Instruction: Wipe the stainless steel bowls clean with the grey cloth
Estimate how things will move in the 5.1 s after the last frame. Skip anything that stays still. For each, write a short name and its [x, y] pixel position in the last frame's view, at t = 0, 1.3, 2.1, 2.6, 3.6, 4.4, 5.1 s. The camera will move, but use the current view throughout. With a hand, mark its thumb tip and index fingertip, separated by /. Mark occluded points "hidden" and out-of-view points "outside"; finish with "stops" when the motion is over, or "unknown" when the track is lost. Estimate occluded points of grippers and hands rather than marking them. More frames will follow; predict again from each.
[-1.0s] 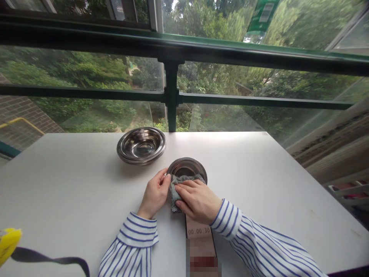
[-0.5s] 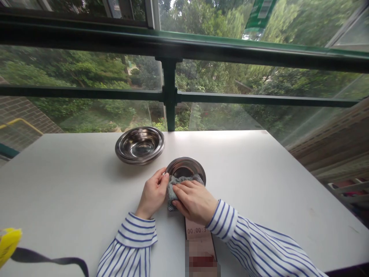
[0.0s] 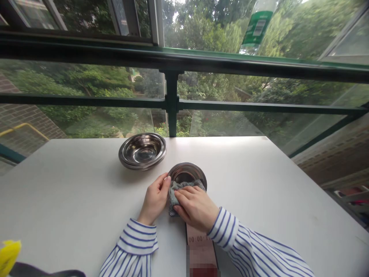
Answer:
grey cloth: [182, 192] [190, 193] [184, 186] [186, 187] [190, 193] stops
left hand: [170, 178]/[171, 172] [173, 178]/[173, 173] [174, 180]/[173, 183] [176, 183]/[175, 178] [174, 180]/[176, 174] stops
right hand: [176, 208]/[174, 196] [187, 211]/[180, 199] [174, 196]/[172, 184] [177, 201]/[174, 187] [186, 211]/[180, 199] [187, 212]/[181, 200] [190, 215]/[182, 202]

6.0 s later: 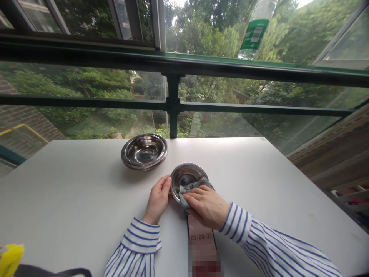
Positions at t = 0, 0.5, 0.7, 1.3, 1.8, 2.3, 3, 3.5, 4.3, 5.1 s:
grey cloth: [192, 192] [185, 186] [188, 191] [188, 192] [184, 192] [184, 194] [182, 188] [185, 183] [180, 186] [177, 179]
left hand: [173, 178]/[175, 176] [174, 182]/[175, 179] [174, 181]/[174, 178] [175, 183]/[173, 174] [176, 185]/[175, 178] [175, 183]/[177, 176] [177, 183]/[178, 176] [177, 183]/[179, 176] [171, 178]/[178, 179] [172, 178]/[177, 175]
right hand: [189, 210]/[182, 199] [173, 196]/[172, 184] [182, 207]/[177, 192] [182, 210]/[177, 197] [178, 210]/[173, 197] [177, 212]/[173, 199] [182, 198]/[179, 199] [183, 195]/[178, 192] [173, 191]/[171, 179] [173, 189]/[169, 177]

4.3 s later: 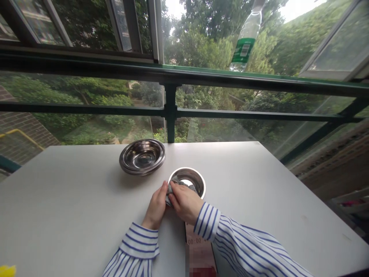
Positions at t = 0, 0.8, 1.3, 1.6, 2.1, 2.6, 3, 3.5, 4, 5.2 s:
grey cloth: [178, 191] [176, 184] [176, 185] [176, 186] [176, 180] [180, 193] [187, 193] [191, 192] [193, 192] [186, 192]
left hand: [169, 183]/[177, 184] [170, 183]/[175, 179] [173, 184]/[178, 183] [171, 185]/[176, 183] [175, 186]/[176, 182] [172, 187]/[174, 180] [170, 189]/[170, 181] [169, 190]/[167, 180] [171, 190]/[169, 180] [166, 187]/[166, 187]
right hand: [171, 196]/[169, 183] [171, 194]/[167, 182] [173, 190]/[169, 178] [175, 193]/[169, 182] [175, 183]/[171, 173] [176, 206]/[169, 190] [183, 213]/[174, 199] [187, 213]/[176, 200] [187, 211]/[179, 199] [183, 208]/[176, 196]

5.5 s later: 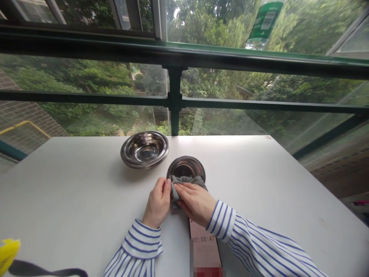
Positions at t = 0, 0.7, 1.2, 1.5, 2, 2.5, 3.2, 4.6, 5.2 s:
left hand: [171, 182]/[170, 190] [169, 181]/[170, 187] [172, 181]/[173, 182] [170, 180]/[170, 186] [173, 182]/[172, 191] [173, 180]/[173, 189] [175, 181]/[175, 187] [173, 180]/[173, 186] [175, 181]/[176, 183]
right hand: [179, 202]/[172, 187] [185, 207]/[176, 192] [179, 196]/[174, 183] [178, 197]/[172, 184] [179, 200]/[173, 184] [181, 201]/[176, 188] [178, 195]/[176, 182] [182, 200]/[177, 187] [177, 196]/[174, 183]

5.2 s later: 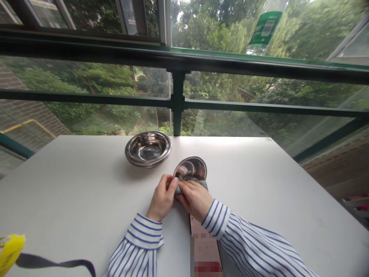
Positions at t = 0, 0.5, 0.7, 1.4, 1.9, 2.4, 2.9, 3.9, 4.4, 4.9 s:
grey cloth: [189, 185] [194, 185] [185, 184] [186, 187] [188, 183] [191, 186] [198, 185] [187, 182] [190, 186] [197, 187]
left hand: [176, 180]/[177, 182] [174, 178]/[174, 183] [173, 177]/[173, 184] [173, 178]/[172, 184] [176, 179]/[176, 177] [176, 178]/[177, 169] [176, 178]/[175, 170] [175, 178]/[173, 174] [175, 178]/[176, 172] [175, 177]/[175, 171]
right hand: [177, 195]/[175, 182] [187, 200]/[182, 188] [177, 197]/[173, 184] [182, 204]/[176, 190] [178, 195]/[175, 180] [185, 198]/[180, 186] [193, 202]/[186, 190] [177, 194]/[174, 180] [186, 200]/[180, 188] [192, 201]/[185, 191]

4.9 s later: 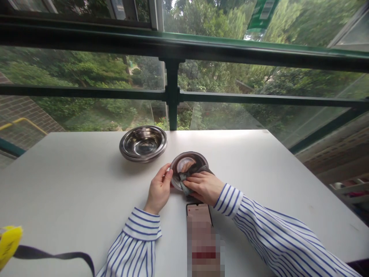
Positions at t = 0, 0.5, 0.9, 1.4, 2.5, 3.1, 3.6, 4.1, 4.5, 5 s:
grey cloth: [194, 180] [190, 182] [188, 181] [196, 178] [194, 180] [183, 179] [183, 180] [185, 182] [189, 179] [184, 182]
left hand: [172, 171]/[173, 165] [171, 171]/[172, 166] [177, 174]/[178, 165] [175, 173]/[174, 162] [172, 171]/[173, 162] [170, 172]/[171, 165] [170, 171]/[173, 168] [171, 171]/[173, 165] [169, 171]/[173, 175] [171, 172]/[173, 180]
right hand: [190, 194]/[183, 185] [185, 196]/[178, 185] [182, 190]/[178, 179] [190, 191]/[186, 182] [188, 193]/[181, 184] [177, 191]/[172, 179] [177, 192]/[171, 179] [180, 192]/[176, 182] [183, 192]/[178, 183] [180, 195]/[174, 182]

